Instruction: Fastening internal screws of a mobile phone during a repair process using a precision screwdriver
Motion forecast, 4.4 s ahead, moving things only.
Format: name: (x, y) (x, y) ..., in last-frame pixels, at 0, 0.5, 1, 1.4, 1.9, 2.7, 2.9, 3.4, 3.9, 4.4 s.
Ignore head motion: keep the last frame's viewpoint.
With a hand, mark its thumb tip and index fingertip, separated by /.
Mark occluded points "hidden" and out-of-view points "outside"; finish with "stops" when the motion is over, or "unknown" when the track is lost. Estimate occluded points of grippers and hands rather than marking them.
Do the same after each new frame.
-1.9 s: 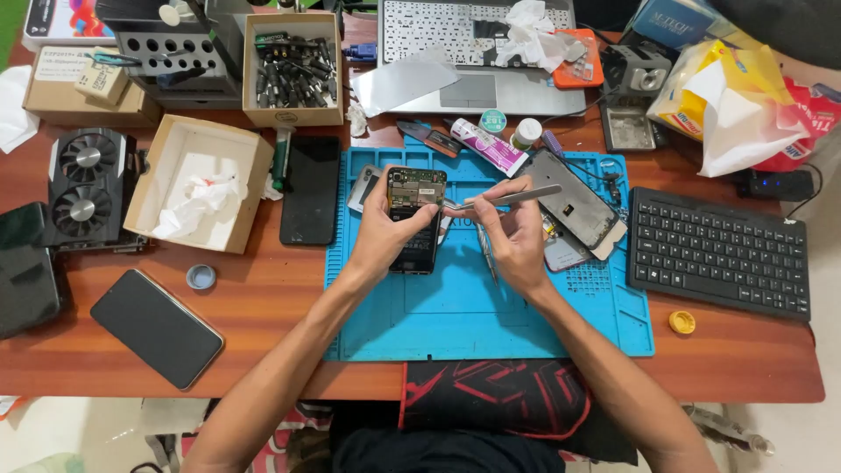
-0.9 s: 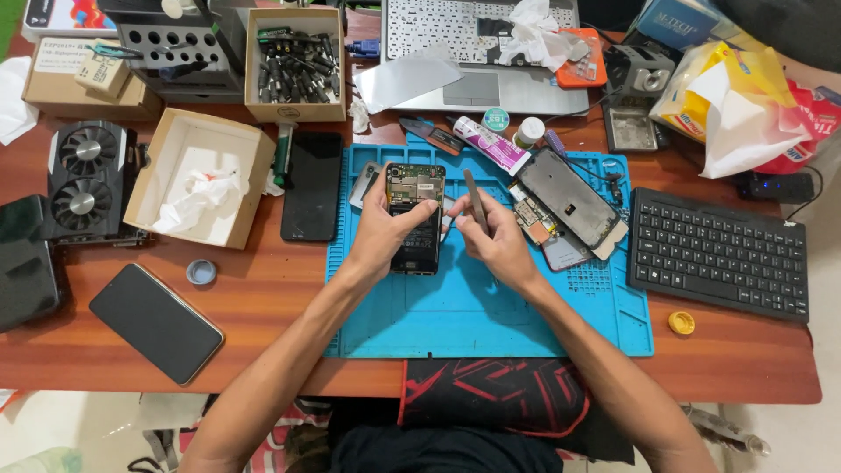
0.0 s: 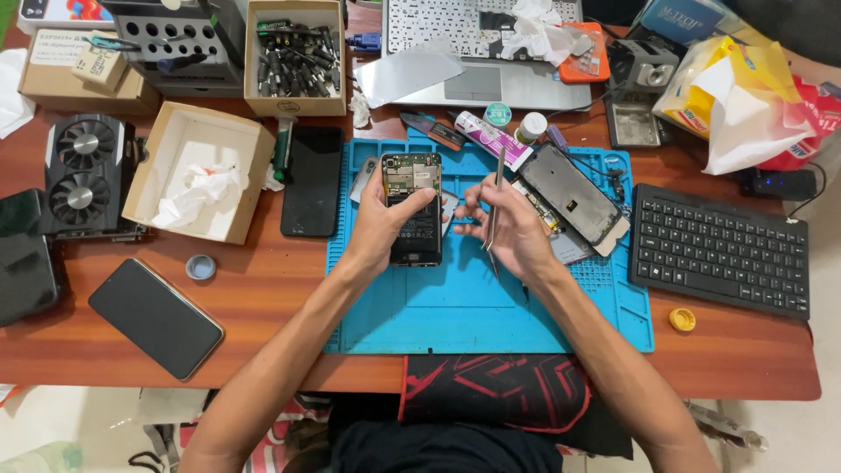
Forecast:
opened phone with exposed battery and circuit board: (413, 209) (410, 206) (412, 208) (420, 214) (426, 219) (430, 222) (429, 221) (360, 172) (365, 175) (369, 178)
curved metal tweezers: (495, 197) (505, 196) (485, 209) (480, 212) (486, 211) (488, 210) (489, 212) (491, 188) (465, 226) (466, 233)
left hand: (433, 192)/(419, 160) (430, 193)/(416, 161) (434, 196)/(415, 159) (444, 201)/(424, 163) (454, 206)/(430, 165) (454, 210)/(439, 170) (456, 209)/(433, 167) (355, 147)/(346, 133) (359, 148)/(354, 135) (364, 150)/(364, 134)
right hand: (487, 188)/(488, 194) (467, 199)/(500, 193) (443, 221)/(475, 216) (445, 221)/(474, 217) (452, 218)/(480, 219) (457, 212)/(481, 223) (456, 211)/(480, 225) (490, 188)/(472, 196) (457, 205)/(467, 182) (476, 190)/(479, 176)

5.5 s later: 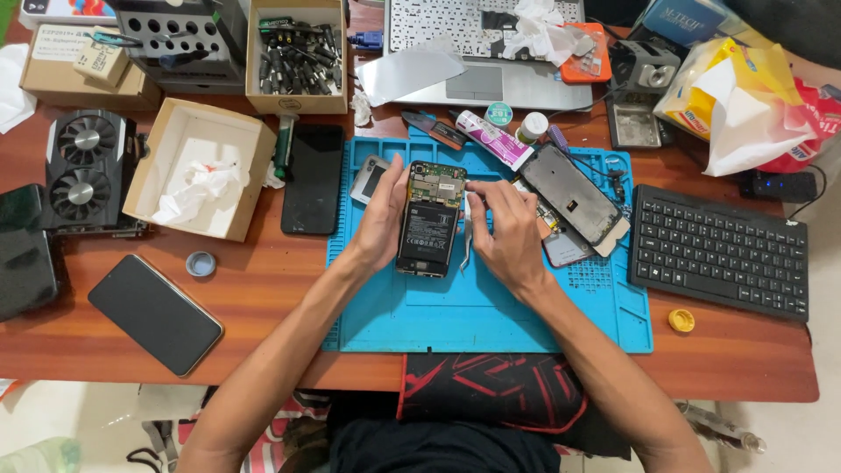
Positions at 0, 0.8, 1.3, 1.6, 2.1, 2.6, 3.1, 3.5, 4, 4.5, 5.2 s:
opened phone with exposed battery and circuit board: (431, 219) (450, 222) (449, 224) (445, 222) (436, 219) (435, 218) (343, 154) (378, 170) (381, 177) (410, 197) (433, 216)
left hand: (406, 152)/(437, 150) (438, 192)/(430, 171) (438, 190)/(434, 165) (426, 189)/(427, 170) (426, 185)/(438, 182) (426, 185)/(437, 182) (320, 122)/(334, 114) (352, 138)/(344, 123) (350, 145)/(339, 130) (398, 152)/(396, 135) (415, 180)/(430, 164)
right hand: (468, 195)/(464, 186) (480, 187)/(477, 213) (482, 189)/(479, 212) (481, 188)/(476, 212) (486, 184)/(473, 208) (483, 187)/(471, 207) (446, 211)/(446, 211) (429, 212)/(434, 205) (419, 204)/(420, 198) (478, 181)/(479, 179) (466, 192)/(465, 191)

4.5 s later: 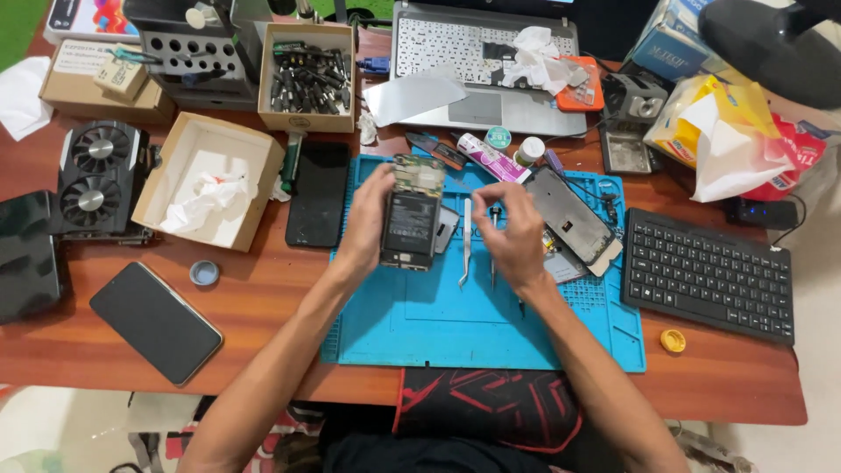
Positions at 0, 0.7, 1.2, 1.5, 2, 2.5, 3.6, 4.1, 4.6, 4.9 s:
opened phone with exposed battery and circuit board: (413, 213) (434, 232) (436, 235) (436, 235) (437, 233) (436, 233) (361, 173) (378, 168) (367, 181) (376, 190)
silver precision screwdriver with black cap: (494, 252) (494, 252) (494, 252) (494, 252) (494, 252) (494, 252) (494, 252) (486, 240) (477, 227) (460, 201)
left hand: (403, 170)/(401, 155) (418, 197)/(431, 182) (415, 202)/(435, 187) (419, 202)/(436, 184) (413, 196)/(435, 182) (441, 208)/(436, 185) (345, 146)/(328, 133) (361, 143)/(350, 122) (351, 159)/(350, 135) (359, 169)/(352, 138)
right hand: (477, 199)/(479, 197) (467, 209)/(466, 208) (453, 216)/(453, 217) (453, 218)/(452, 217) (455, 217)/(453, 217) (459, 215)/(454, 215) (483, 234)/(494, 215) (489, 232)/(492, 202) (484, 233)/(486, 216) (488, 200)/(489, 193)

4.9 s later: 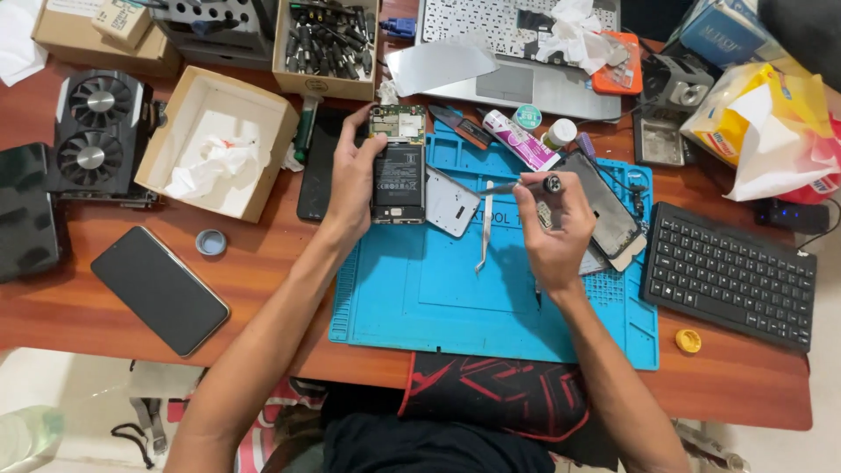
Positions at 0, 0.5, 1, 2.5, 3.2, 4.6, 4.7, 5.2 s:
opened phone with exposed battery and circuit board: (398, 164) (409, 173) (437, 196) (443, 204) (448, 230) stops
silver precision screwdriver with black cap: (518, 187) (499, 195) (532, 181) (524, 187) (518, 211) (512, 214) (505, 220) (503, 222)
left hand: (382, 139)/(376, 105) (411, 144)/(397, 95) (459, 191)/(467, 172) (463, 202)/(461, 195) (467, 203)/(473, 172) stops
right hand: (520, 185)/(522, 177) (505, 188)/(505, 182) (558, 172)/(553, 166) (543, 181)/(542, 177) (519, 213)/(547, 206) (516, 212)/(529, 215) (499, 223)/(534, 226) (498, 227)/(532, 230)

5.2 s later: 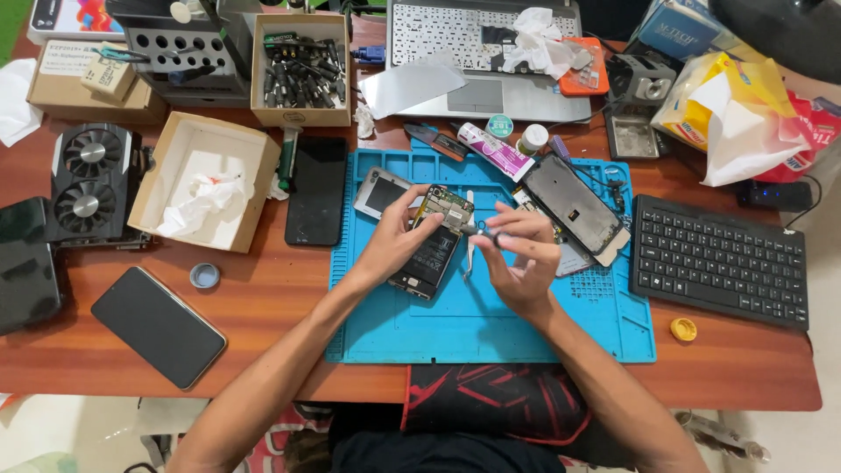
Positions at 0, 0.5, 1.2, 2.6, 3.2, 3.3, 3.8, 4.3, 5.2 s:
opened phone with exposed battery and circuit board: (430, 242) (426, 237) (390, 202) (401, 217) (409, 222) (410, 223) (414, 223) (416, 224) (418, 233)
silver precision screwdriver with black cap: (476, 231) (474, 232) (479, 211) (490, 192) (493, 187) stops
left hand: (444, 212)/(446, 186) (439, 210)/(443, 184) (397, 180)/(386, 147) (427, 191)/(431, 190) (434, 216)/(434, 196) (438, 218)/(434, 201) (440, 214)/(436, 202) (441, 213)/(437, 204) (438, 212)/(440, 212)
right hand: (471, 236)/(503, 237) (467, 237)/(499, 238) (479, 215)/(495, 197) (510, 186)/(512, 172) (515, 183)/(519, 165) stops

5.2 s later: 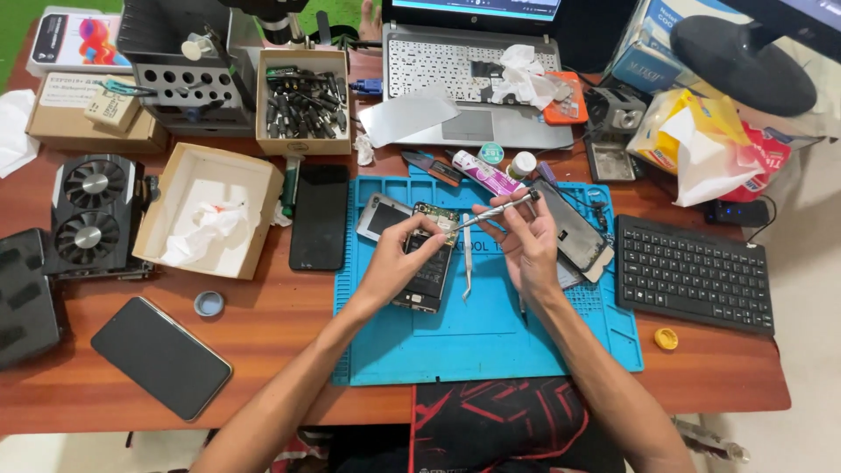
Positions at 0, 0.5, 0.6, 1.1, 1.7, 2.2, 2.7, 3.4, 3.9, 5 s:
opened phone with exposed battery and circuit board: (426, 258) (432, 259) (433, 259) (433, 258) (437, 264) (447, 278) (450, 283) (453, 287) (450, 283) (447, 277)
silver precision screwdriver with black cap: (493, 212) (494, 212) (497, 211) (496, 215) (508, 220) (504, 235) (486, 251) (477, 253) (502, 237) (507, 227)
left hand: (445, 237)/(446, 238) (452, 235)/(456, 237) (450, 234)/(454, 235) (449, 236)/(451, 238) (462, 249)/(435, 191) (439, 245)/(466, 217) (438, 252)/(465, 217) (443, 254)/(469, 221) (443, 247)/(465, 209) (461, 248)/(464, 249)
right hand: (509, 209)/(516, 195) (514, 210)/(521, 197) (515, 211)/(522, 197) (507, 213)/(515, 204) (520, 216)/(531, 206) (508, 235)/(537, 218) (486, 256)/(511, 249) (478, 256)/(500, 249) (509, 241)/(540, 229) (524, 223)/(553, 207)

